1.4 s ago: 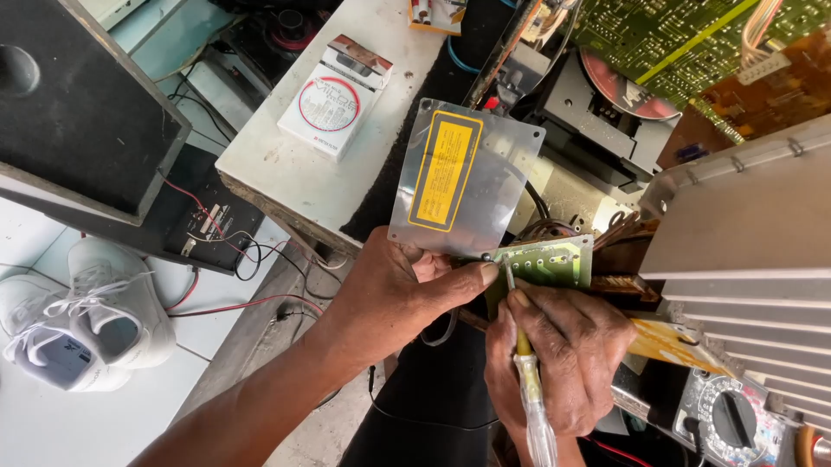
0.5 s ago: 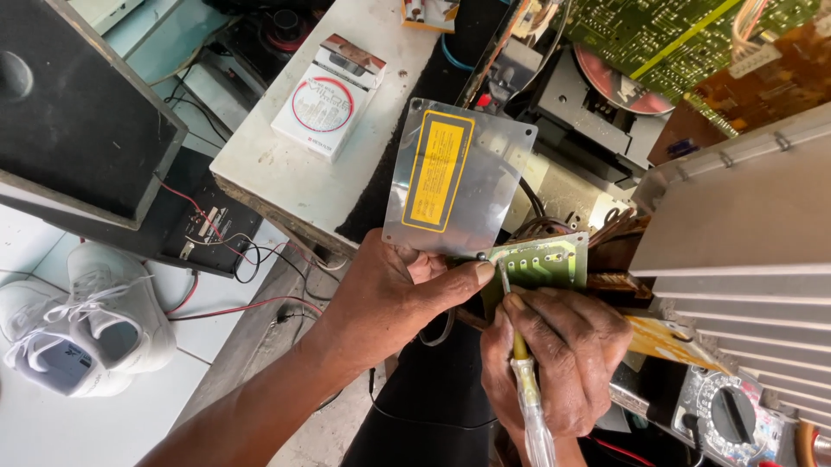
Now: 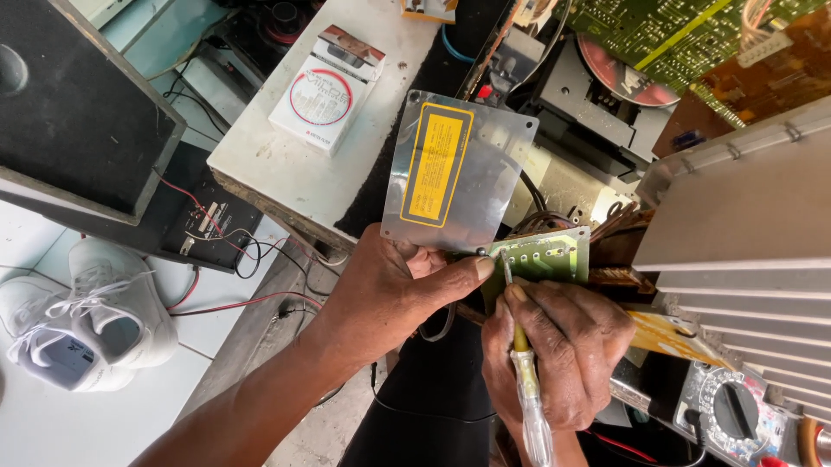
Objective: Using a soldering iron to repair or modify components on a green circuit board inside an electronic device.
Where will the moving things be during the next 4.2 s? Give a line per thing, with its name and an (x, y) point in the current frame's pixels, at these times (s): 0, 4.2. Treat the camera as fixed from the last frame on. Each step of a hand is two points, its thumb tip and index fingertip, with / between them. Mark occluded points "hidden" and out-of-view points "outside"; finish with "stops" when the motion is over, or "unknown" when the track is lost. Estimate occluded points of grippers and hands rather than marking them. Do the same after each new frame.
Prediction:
clear yellow tester screwdriver: (525, 367) outside
small green circuit board with attached plastic shield: (543, 261) (515, 276)
left hand: (487, 265)/(465, 292) (384, 452)/(392, 439)
right hand: (504, 298)/(511, 298) outside

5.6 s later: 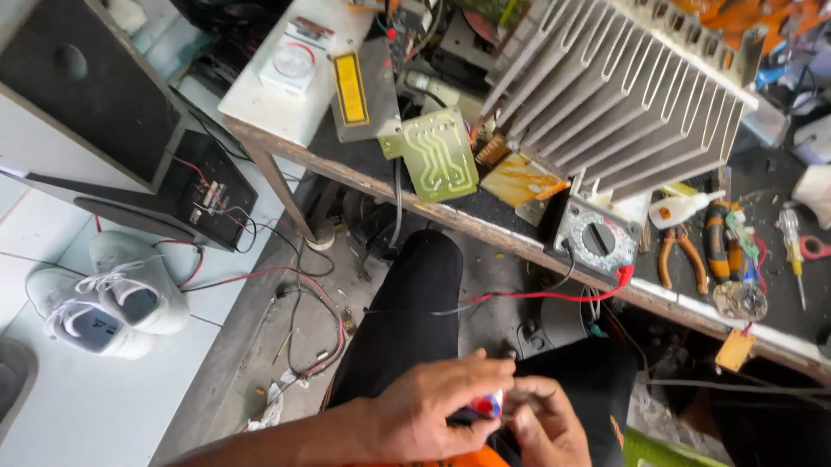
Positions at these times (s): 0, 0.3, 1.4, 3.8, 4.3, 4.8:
small red spool of solder wire: (484, 403) (485, 364) (500, 394) (313, 220) (332, 188) (345, 184)
left hand: (498, 419)/(510, 378) (492, 379)/(511, 328) (505, 404)/(543, 372) (332, 186)/(335, 193) (376, 172)/(375, 173) (385, 164)/(377, 176)
right hand: (521, 417)/(512, 385) (544, 389)/(546, 378) (543, 413)/(539, 417) outside unknown

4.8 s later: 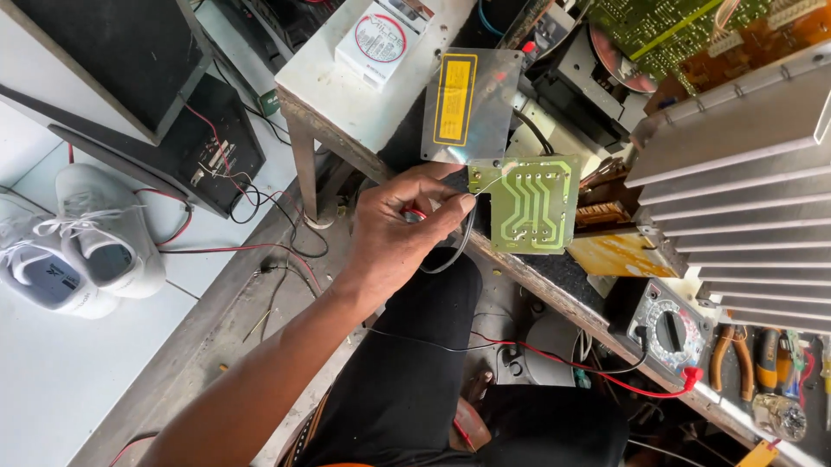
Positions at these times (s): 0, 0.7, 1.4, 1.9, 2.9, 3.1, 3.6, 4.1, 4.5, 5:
small red spool of solder wire: (414, 215) (424, 224) (430, 224) (431, 224) (430, 222) (433, 222) stops
wooden-handled soldering iron: hidden (588, 297) (587, 277) (583, 258) (582, 252) (583, 252) (584, 254) (585, 251) stops
left hand: (469, 204)/(455, 216) (471, 213)/(464, 223) (477, 208)/(471, 213) (477, 210)/(473, 210) (475, 205)/(471, 211) (476, 205)/(474, 207) (480, 202)/(474, 209) (478, 202)/(475, 205) (478, 198)/(470, 212) (481, 198)/(479, 199)
right hand: (806, 401)/(793, 400) (610, 339)/(588, 303) (582, 314)/(609, 297) (589, 290)/(613, 272) (594, 279)/(612, 260) stops

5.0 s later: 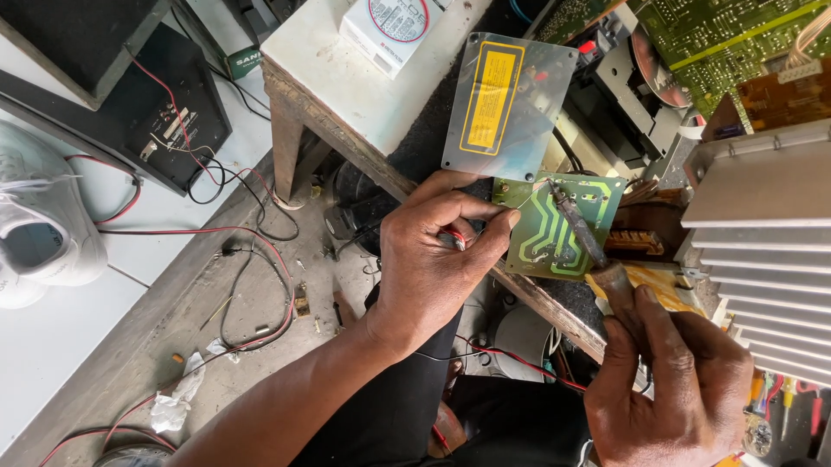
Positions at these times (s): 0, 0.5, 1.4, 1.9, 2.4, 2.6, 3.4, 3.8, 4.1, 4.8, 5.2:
left hand: (509, 219)/(506, 220) (512, 219)/(507, 217) (510, 217)/(505, 220) (514, 221)/(508, 217) (515, 219)/(511, 214) (516, 219)/(512, 212) (516, 219)/(512, 208) (517, 214)/(513, 210) (521, 214)/(516, 207) (525, 220)/(521, 201) (519, 212)/(517, 206)
right hand: (625, 315)/(645, 298) (627, 310)/(647, 298) (628, 307)/(642, 295) (628, 311)/(645, 299) (630, 310)/(648, 296) (629, 310)/(647, 295) (633, 306)/(648, 294) (632, 309)/(650, 293) (635, 303)/(650, 294) stops

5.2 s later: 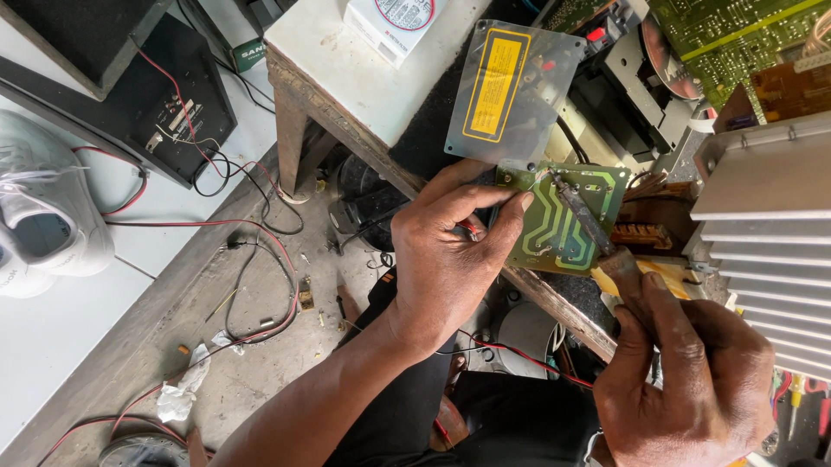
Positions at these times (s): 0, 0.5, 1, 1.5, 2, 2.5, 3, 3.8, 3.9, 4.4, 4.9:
small red spool of solder wire: (471, 228) (463, 229) (445, 230) (443, 238) (451, 236) (458, 231) (470, 225) (476, 221) (476, 220) (478, 219) (485, 214)
left hand: (524, 201)/(521, 196) (516, 205)/(512, 198) (498, 207)/(496, 196) (484, 210)/(479, 200) (497, 211)/(495, 198) (501, 213)/(498, 201) (509, 204)/(506, 192) (512, 196)/(508, 189) (511, 194)/(505, 192) (517, 196)/(513, 186) (522, 190)/(515, 186)

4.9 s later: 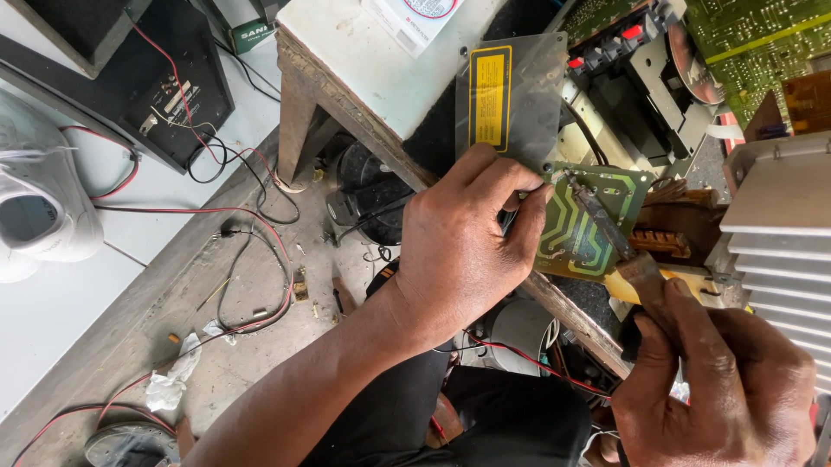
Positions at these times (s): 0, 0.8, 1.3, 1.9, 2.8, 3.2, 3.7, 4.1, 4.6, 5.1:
small red spool of solder wire: (505, 221) (467, 239) (469, 243) (472, 247) (468, 246) (477, 247) (481, 241) (483, 243) hidden hidden
wooden-handled soldering iron: (639, 271) (640, 271) (656, 280) (638, 274) (666, 303) (641, 295) (627, 297) (617, 298) (596, 291) (595, 285)
left hand: (546, 197)/(539, 193) (516, 202)/(502, 215) (511, 222)/(501, 218) (508, 222)/(498, 221) (513, 213)/(503, 214) (517, 218)/(511, 204) (516, 205)/(513, 201) (522, 209)/(525, 200) (523, 205)/(525, 191) (524, 201)/(524, 192)
right hand: (664, 300)/(676, 294) (665, 302)/(673, 290) (684, 320)/(692, 294) (659, 310)/(676, 293) (671, 352)/(709, 321) (650, 331)/(681, 314) (626, 329)/(668, 322) (617, 336)/(648, 322) (595, 325)/(622, 311) (593, 320)/(621, 308)

